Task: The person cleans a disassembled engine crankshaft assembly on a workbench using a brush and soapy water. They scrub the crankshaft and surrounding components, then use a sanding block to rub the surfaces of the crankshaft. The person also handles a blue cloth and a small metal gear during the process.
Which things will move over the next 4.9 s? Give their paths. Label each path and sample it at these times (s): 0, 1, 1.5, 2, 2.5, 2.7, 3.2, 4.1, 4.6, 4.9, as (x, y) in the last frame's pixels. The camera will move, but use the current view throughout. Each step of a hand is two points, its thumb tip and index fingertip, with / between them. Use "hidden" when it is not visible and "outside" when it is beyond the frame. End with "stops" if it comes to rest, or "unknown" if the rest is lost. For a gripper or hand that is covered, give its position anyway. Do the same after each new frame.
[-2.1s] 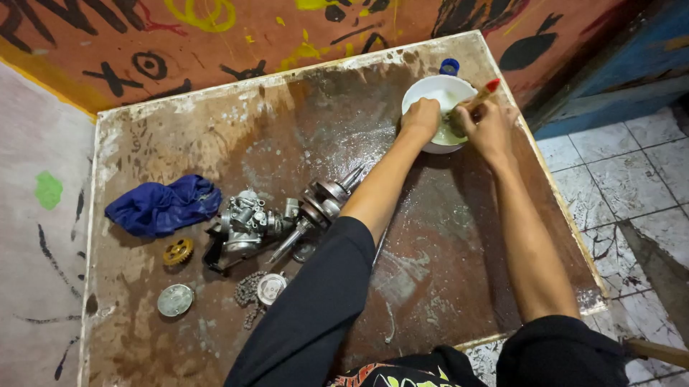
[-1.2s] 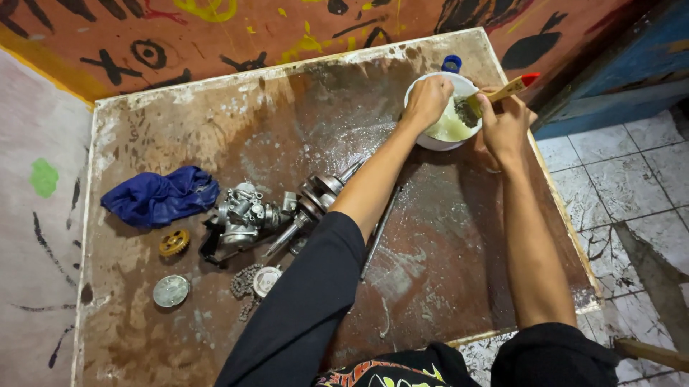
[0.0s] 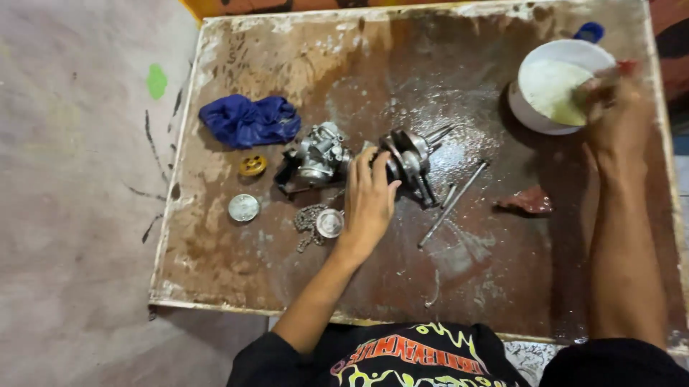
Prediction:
wooden paintbrush with red tip: (601, 84) (472, 116) (456, 127) (465, 114) (473, 111) (458, 119) (481, 109) (490, 146) (476, 170) (462, 153)
steel crankshaft assembly: (405, 157) (393, 169) (397, 166) (397, 166) (395, 169) (399, 171) (399, 169) (419, 186) (404, 181) (409, 181)
left hand: (399, 184)/(389, 156) (392, 178)/(365, 183) (386, 171)/(368, 187) (390, 174)/(367, 185) (394, 180)/(368, 188) (401, 187)/(374, 193) (393, 188)/(368, 182) (439, 198)/(435, 172) (418, 189)/(392, 143) (423, 199)/(383, 156)
right hand: (600, 97)/(590, 103) (453, 114)/(453, 108) (435, 134)/(435, 123) (450, 112)/(441, 106) (452, 110)/(446, 105) (444, 120)/(438, 114) (461, 108)/(461, 97) (469, 138)/(474, 126) (447, 170)/(447, 156) (446, 150)/(443, 139)

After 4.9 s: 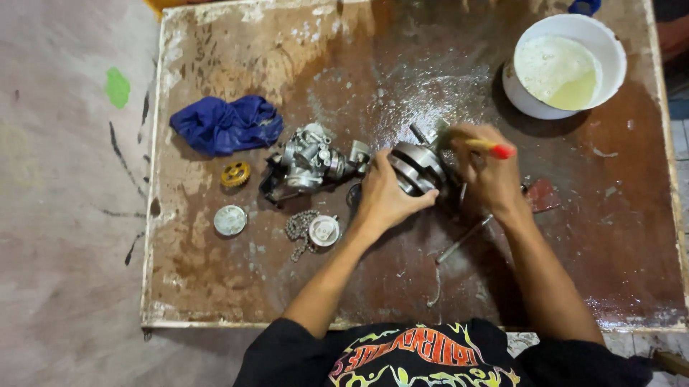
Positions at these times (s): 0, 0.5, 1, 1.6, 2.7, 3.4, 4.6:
wooden paintbrush with red tip: (476, 144) (499, 132) (501, 134) (495, 106) (502, 118) (473, 96) (473, 111)
steel crankshaft assembly: (415, 170) (419, 170) (411, 154) (405, 157) stops
left hand: (434, 196)/(387, 149) (433, 199)/(394, 151) (413, 186)/(404, 136) (414, 186)/(387, 128) (411, 184)/(388, 128) (408, 178)/(382, 123) (409, 183)/(385, 121)
right hand: (457, 142)/(454, 129) (472, 128)/(475, 113) (473, 133)/(474, 118) (459, 106)/(462, 96) (472, 119)/(463, 124) (446, 97)/(438, 98) (446, 127)/(441, 129)

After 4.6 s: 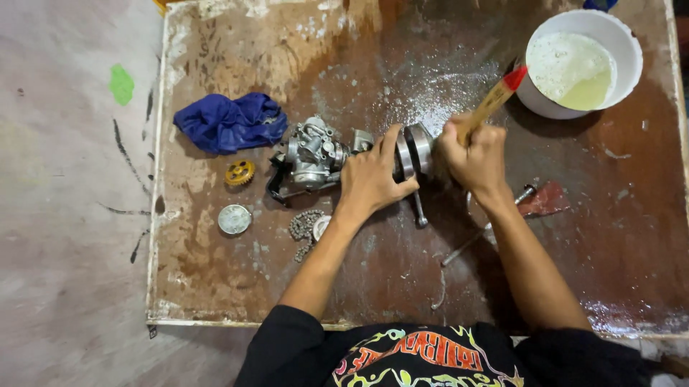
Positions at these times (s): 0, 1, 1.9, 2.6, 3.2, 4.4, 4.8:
wooden paintbrush with red tip: (482, 111) (490, 153) (475, 103) (491, 130) (432, 144) (476, 152) (484, 133)
left hand: (416, 184)/(392, 121) (413, 176)/(389, 121) (414, 171)/(393, 119) (411, 166)/(388, 117) (412, 178)/(390, 117) (416, 171)/(388, 116) (415, 163)/(388, 109)
right hand: (454, 128)/(449, 129) (461, 151)/(458, 150) (442, 105)/(436, 109) (460, 122)/(451, 144) (406, 148)/(410, 148) (458, 138)/(454, 148) (457, 125)/(450, 147)

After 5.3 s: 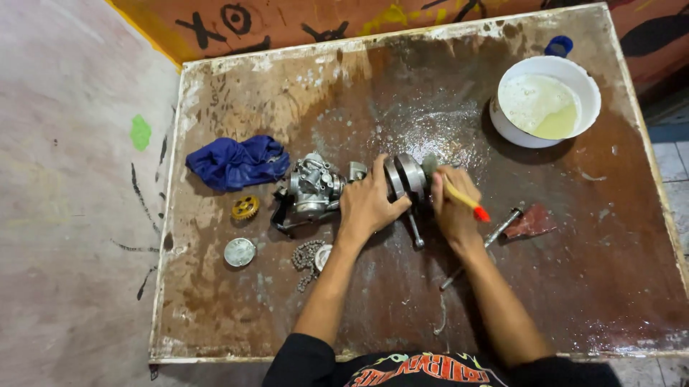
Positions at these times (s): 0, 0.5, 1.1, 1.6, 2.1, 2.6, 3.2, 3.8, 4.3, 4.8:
wooden paintbrush with red tip: (456, 192) (493, 125) (485, 172) (496, 234) (511, 233) (498, 188) (490, 181) (476, 163) (486, 178) (457, 172)
steel crankshaft assembly: (403, 177) (406, 182) (418, 224) (424, 246) (427, 242) (407, 200) (403, 200) (407, 196) (406, 200) (405, 205)
left hand: (407, 197)/(379, 150) (405, 207)/(384, 159) (430, 254)/(392, 197) (442, 277)/(397, 234) (442, 272)/(416, 242) (412, 237)/(384, 177) (407, 238)/(379, 174) (410, 236)/(388, 171) (407, 235)/(389, 174) (412, 235)/(395, 181)
right hand: (437, 174)/(437, 173) (469, 130)/(465, 139) (465, 179)/(466, 192) (467, 218)/(468, 215) (478, 223)/(471, 221) (472, 177)/(462, 180) (459, 168)/(456, 179) (451, 165)/(451, 173) (453, 162)/(453, 164) (437, 172)/(434, 179)

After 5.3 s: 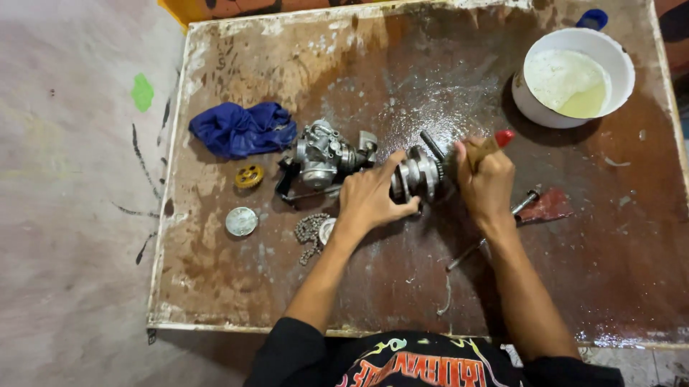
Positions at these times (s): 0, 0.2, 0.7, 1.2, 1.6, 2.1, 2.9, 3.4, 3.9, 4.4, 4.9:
wooden paintbrush with red tip: (480, 151) (490, 162) (482, 135) (488, 114) (499, 114) (471, 117) (513, 102) (523, 131) (482, 171) (507, 123) (515, 109)
steel crankshaft assembly: (417, 175) (412, 176) (417, 153) (415, 148) (411, 142) (412, 150) (415, 155) (415, 152) stops
left hand: (413, 206)/(399, 152) (412, 201)/(397, 150) (417, 178)/(405, 129) (414, 169)/(406, 119) (411, 172)/(403, 121) (421, 178)/(405, 124) (419, 163)/(405, 129) (420, 158)/(403, 123) (417, 160)/(399, 120) (417, 162)/(386, 125) (416, 171)/(387, 123)
right hand: (458, 147)/(464, 156) (459, 150)/(458, 148) (459, 129)/(460, 130) (463, 110)/(465, 120) (465, 110)/(461, 114) (454, 117)/(452, 126) (479, 98)/(470, 106) (478, 137)/(471, 146) (453, 165)/(450, 168) (478, 121)/(477, 124) (493, 115)/(489, 125)

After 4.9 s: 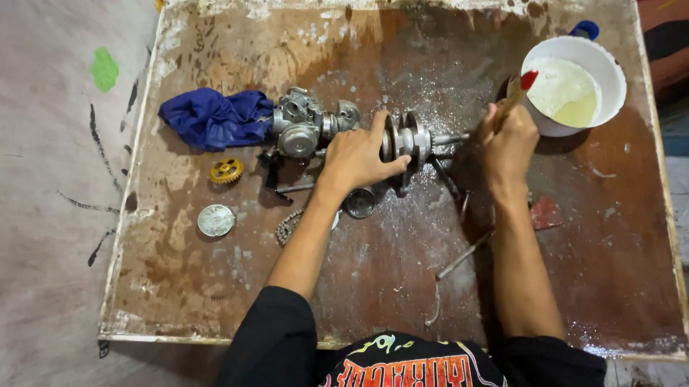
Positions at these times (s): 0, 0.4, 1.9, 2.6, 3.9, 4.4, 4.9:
wooden paintbrush with red tip: (508, 105) (493, 125) (469, 160) (437, 104) (431, 100) (478, 89) (422, 104)
steel crankshaft assembly: (405, 141) (408, 143) (417, 155) (406, 154) (400, 148) (406, 145) (398, 146)
left hand: (408, 163)/(380, 112) (406, 169)/(384, 110) (424, 180)/(389, 143) (382, 153)/(377, 132) (405, 186)/(380, 130) (411, 179)/(380, 137) (409, 180)/(378, 137)
right hand: (486, 111)/(482, 122) (473, 121)/(466, 129) (457, 148)/(464, 137) (407, 132)/(408, 134) (407, 116)/(413, 141) (429, 96)/(427, 106) (410, 101)/(418, 120)

